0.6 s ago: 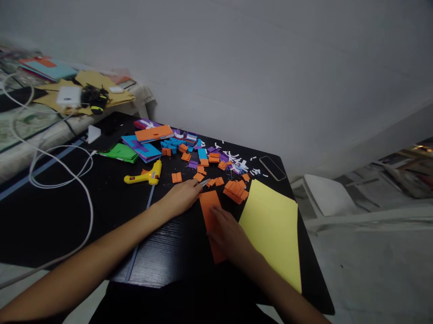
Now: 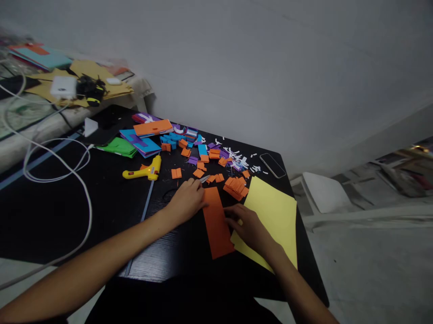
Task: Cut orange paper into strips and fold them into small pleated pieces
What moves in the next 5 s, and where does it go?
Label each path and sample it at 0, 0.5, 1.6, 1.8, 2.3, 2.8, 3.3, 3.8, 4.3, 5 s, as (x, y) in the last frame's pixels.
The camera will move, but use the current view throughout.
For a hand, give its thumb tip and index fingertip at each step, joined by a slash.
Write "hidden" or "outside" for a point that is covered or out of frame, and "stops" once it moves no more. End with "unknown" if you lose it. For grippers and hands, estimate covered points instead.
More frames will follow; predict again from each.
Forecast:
long orange paper sheet: (217, 222) (217, 226) (208, 215) (206, 212) (178, 191) (194, 205) (201, 210) (197, 214) (187, 225) (190, 226)
left hand: (206, 204)/(201, 195) (207, 203)/(205, 202) (208, 202)/(209, 179) (211, 202)/(213, 187) (187, 169)/(188, 170) (206, 188)/(204, 185) (200, 181)/(212, 186) (199, 184)/(213, 204) (207, 202)/(207, 221) (213, 204)/(210, 219)
right hand: (226, 219)/(221, 212) (223, 220)/(220, 223) (223, 193)/(224, 199) (224, 192)/(225, 196) (182, 254)/(174, 257) (219, 179)/(220, 174) (210, 186)/(214, 182) (210, 187)/(214, 186) (207, 197)/(204, 190) (208, 193)/(211, 190)

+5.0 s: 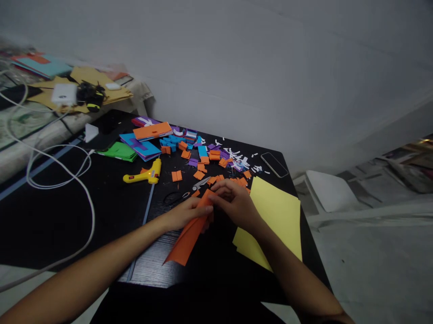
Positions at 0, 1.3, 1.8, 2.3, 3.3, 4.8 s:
long orange paper sheet: (191, 229) (187, 237) (186, 236) (185, 231) (182, 228) (182, 231)
left hand: (214, 207)/(211, 222) (211, 200)/(206, 209) (210, 198)/(204, 205) (210, 198)/(204, 202) (210, 198)/(205, 202) (209, 201)/(204, 205)

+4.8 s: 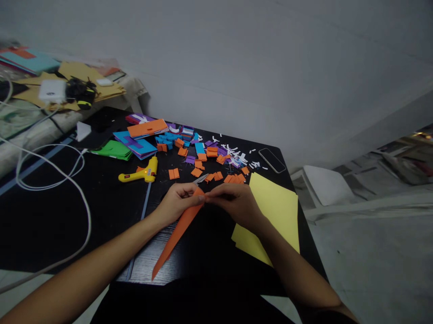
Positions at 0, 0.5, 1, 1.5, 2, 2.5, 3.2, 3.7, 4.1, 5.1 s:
long orange paper sheet: (180, 229) (180, 229) (180, 229) (181, 230) (187, 230) (188, 228) (191, 222) (212, 174) (208, 196) (218, 224)
left hand: (207, 198)/(202, 203) (206, 196)/(202, 201) (207, 197)/(203, 201) (208, 196)/(203, 203) (205, 189)/(202, 198) (206, 191)/(202, 199) (209, 196)/(204, 204) (197, 183)/(191, 189) (191, 174)/(186, 183) (210, 201)/(204, 206)
right hand: (206, 198)/(205, 197) (207, 198)/(206, 195) (206, 199)/(207, 196) (206, 198)/(210, 200) (209, 197)/(212, 200) (210, 195)/(214, 198) (212, 186)/(216, 191) (246, 163)/(245, 167) (223, 208)/(221, 202) (206, 195)/(209, 187)

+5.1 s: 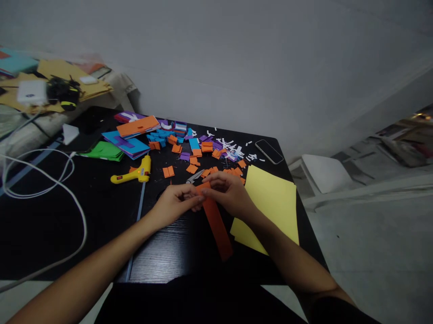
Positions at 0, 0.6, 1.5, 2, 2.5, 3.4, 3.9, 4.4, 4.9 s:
long orange paper sheet: (214, 221) (222, 224) (223, 225) (223, 224) (222, 223) (219, 223) (217, 218) (218, 219) (218, 212)
left hand: (205, 197)/(200, 203) (199, 197)/(203, 190) (201, 197)/(204, 191) (201, 197)/(205, 192) (200, 198)/(204, 192) (197, 194)/(195, 200) (194, 189)/(192, 195) (197, 191)/(195, 196) (196, 187)/(193, 195)
right hand: (201, 192)/(204, 183) (201, 193)/(202, 187) (200, 194)/(202, 186) (200, 194)/(202, 186) (201, 194)/(203, 186) (199, 197)/(202, 191) (201, 191)/(203, 192) (198, 198)/(202, 201) (200, 197)/(202, 202)

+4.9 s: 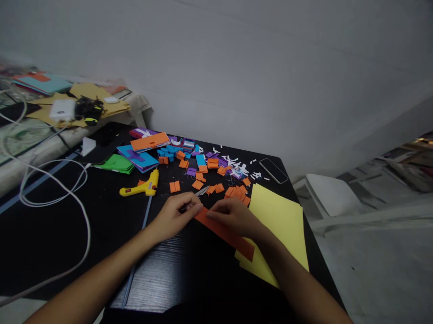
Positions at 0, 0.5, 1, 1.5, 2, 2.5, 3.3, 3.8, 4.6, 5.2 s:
long orange paper sheet: (223, 231) (222, 230) (215, 216) (208, 228) (200, 219) stops
left hand: (202, 204)/(199, 212) (205, 210)/(202, 216) (197, 198)/(193, 206) (200, 218)/(190, 227) (186, 213)/(184, 215) (193, 225)/(197, 224) (192, 226)/(196, 228) (191, 226)/(195, 229) (193, 228)/(196, 230) (197, 230)/(202, 231)
right hand: (205, 214)/(207, 220) (205, 217)/(207, 223) (213, 212)/(214, 217) (210, 224)/(210, 225) (210, 221)/(206, 220) (211, 225)/(207, 226) (213, 228)/(209, 228) (213, 228)/(209, 230) (213, 230)/(205, 227) (212, 230)/(204, 226)

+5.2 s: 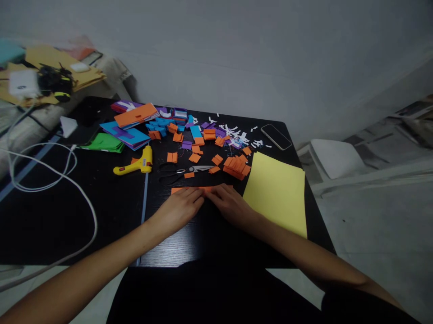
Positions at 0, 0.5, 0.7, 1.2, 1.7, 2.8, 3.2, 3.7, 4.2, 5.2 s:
left hand: (198, 202)/(203, 202) (196, 201)/(202, 202) (196, 201)/(202, 201) (196, 201)/(204, 201) (197, 201)/(204, 199) (184, 202)/(194, 199) (172, 204)/(180, 197) (170, 205)/(182, 199) (170, 206)/(181, 200) (205, 192)/(204, 191)
right hand: (214, 200)/(205, 197) (219, 195)/(214, 191) (221, 195)/(215, 191) (233, 192)/(230, 186) (217, 198)/(205, 190) (231, 196)/(224, 186) (231, 196)/(224, 185) (220, 196)/(214, 184) (221, 195)/(217, 186) (220, 194)/(219, 192)

